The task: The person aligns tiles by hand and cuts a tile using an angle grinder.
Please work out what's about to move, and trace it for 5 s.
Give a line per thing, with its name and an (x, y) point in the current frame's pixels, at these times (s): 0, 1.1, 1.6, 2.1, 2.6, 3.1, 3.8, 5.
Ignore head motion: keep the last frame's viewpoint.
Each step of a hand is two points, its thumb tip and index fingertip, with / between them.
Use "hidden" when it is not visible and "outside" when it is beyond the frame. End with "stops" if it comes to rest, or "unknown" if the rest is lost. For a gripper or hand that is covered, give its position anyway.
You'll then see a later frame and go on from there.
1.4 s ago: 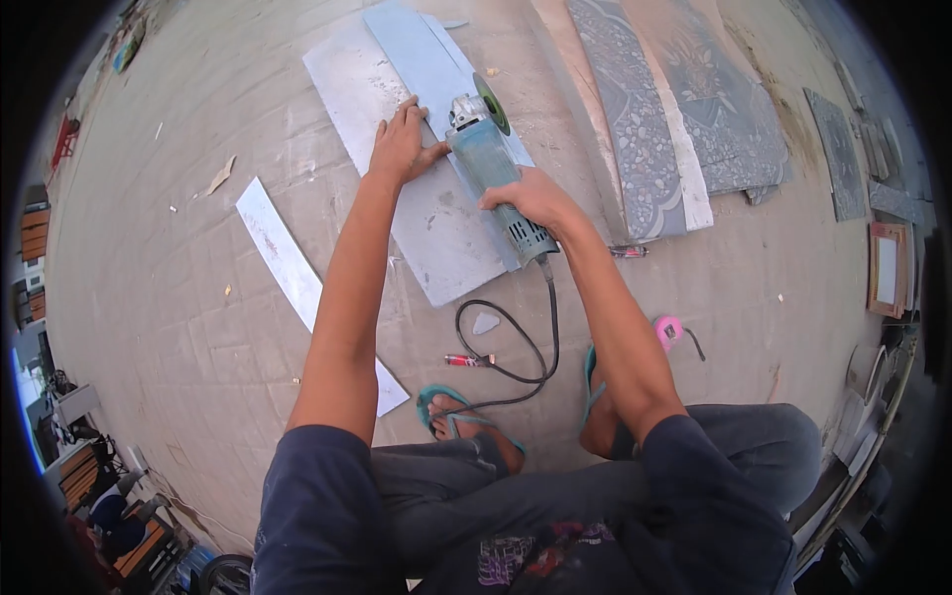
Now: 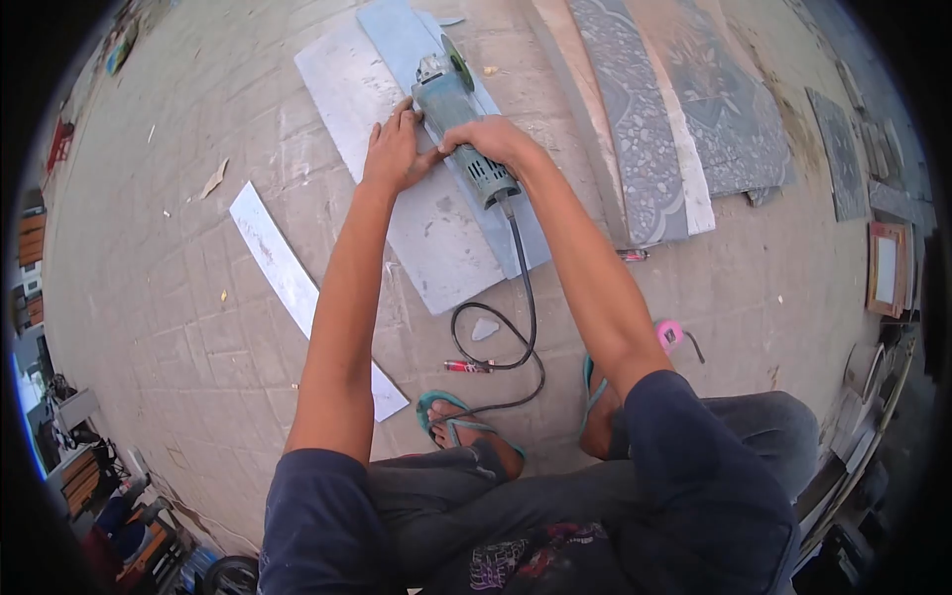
teal angle grinder: (458, 122) (482, 164) (494, 183) (504, 198) (512, 211) (508, 208) (476, 151) (506, 206)
right hand: (447, 146)/(465, 152) (476, 197)/(486, 193) (488, 220)/(498, 208) (499, 239)/(506, 221) (508, 258)/(514, 230) (503, 252)/(510, 230) (468, 184)/(483, 185) (502, 251)/(511, 226)

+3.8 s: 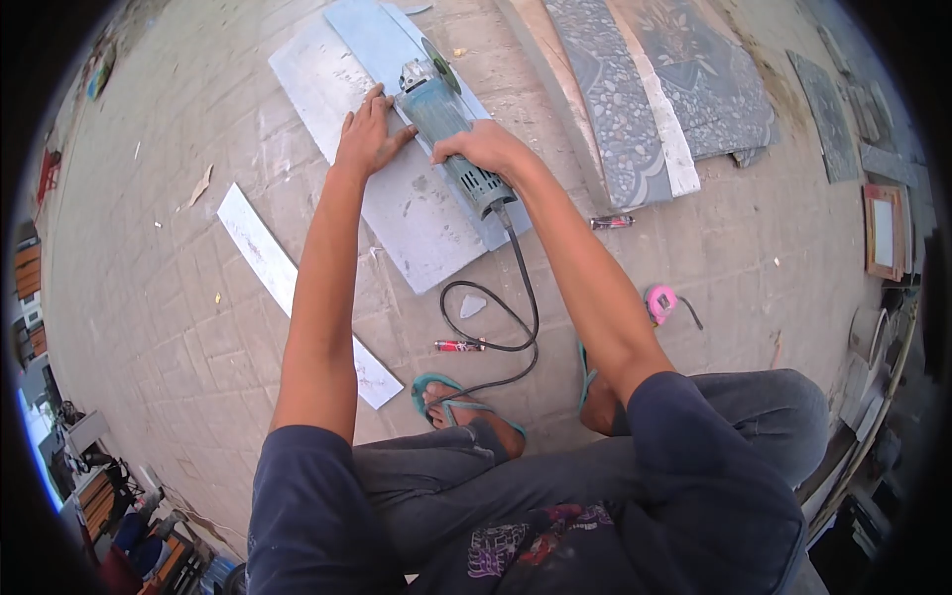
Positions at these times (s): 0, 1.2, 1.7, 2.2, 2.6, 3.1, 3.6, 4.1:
teal angle grinder: (445, 126) (478, 177) (485, 186) (489, 194) (494, 201) (498, 206) (497, 205) (473, 165)
right hand: (438, 159)/(455, 160) (476, 220)/(486, 198) (483, 231)/(492, 209) (487, 239)/(500, 216) (493, 247)/(503, 225) (499, 252)/(509, 228) (499, 251)/(510, 223) (471, 207)/(479, 192)

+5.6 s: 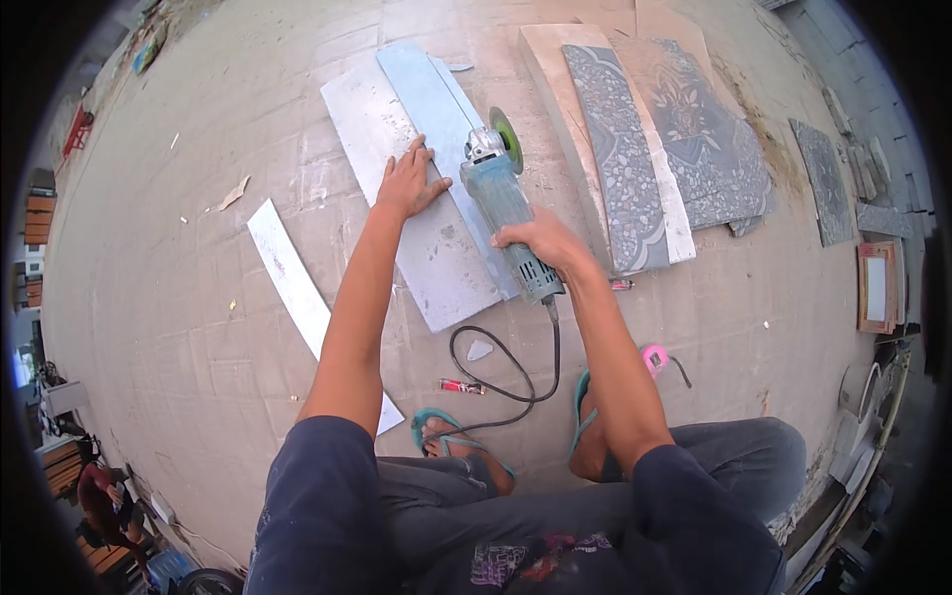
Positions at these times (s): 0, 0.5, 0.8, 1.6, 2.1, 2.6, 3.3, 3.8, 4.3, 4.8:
teal angle grinder: (501, 199) (648, 66) (711, 28) (706, 41) (593, 44) (492, 116) (455, 138) (455, 143) stops
long light blue tile: (452, 150) (462, 152) (461, 151) (441, 107) (441, 111) stops
left hand: (447, 179)/(427, 150) (512, 256)/(499, 221) (541, 293)/(518, 241) (510, 214)/(472, 170) (454, 201)/(436, 152) (453, 187)/(430, 144) (424, 162)/(409, 104) (426, 161)/(409, 103) unknown
right hand: (498, 240)/(502, 230) (642, 96)/(639, 104) (706, 53)/(698, 66) (701, 71)/(697, 81) (589, 74)/(592, 81) (488, 146)/(493, 143) (449, 167)/(462, 157) (452, 172)/(461, 164) (448, 170)/(463, 165) (450, 174)/(460, 173)

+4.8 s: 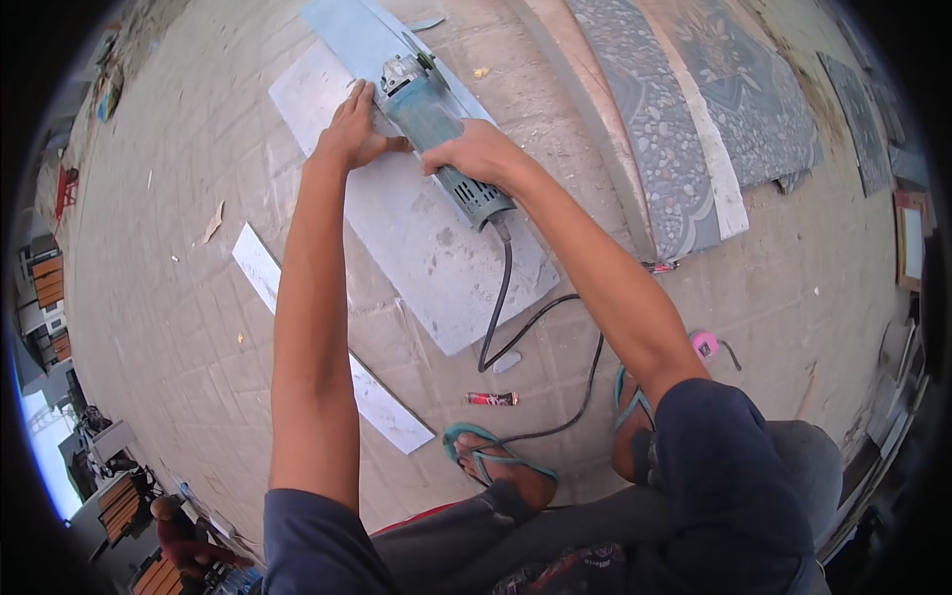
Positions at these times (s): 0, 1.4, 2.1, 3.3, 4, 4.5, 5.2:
teal angle grinder: (433, 131) (437, 137) (446, 147) (456, 162) (457, 164) stops
right hand: (431, 167)/(447, 158) (432, 173)/(453, 168) (439, 186)/(462, 180) (451, 198)/(467, 182) (450, 201)/(473, 195) (453, 204)/(474, 197) (458, 211)/(476, 193)

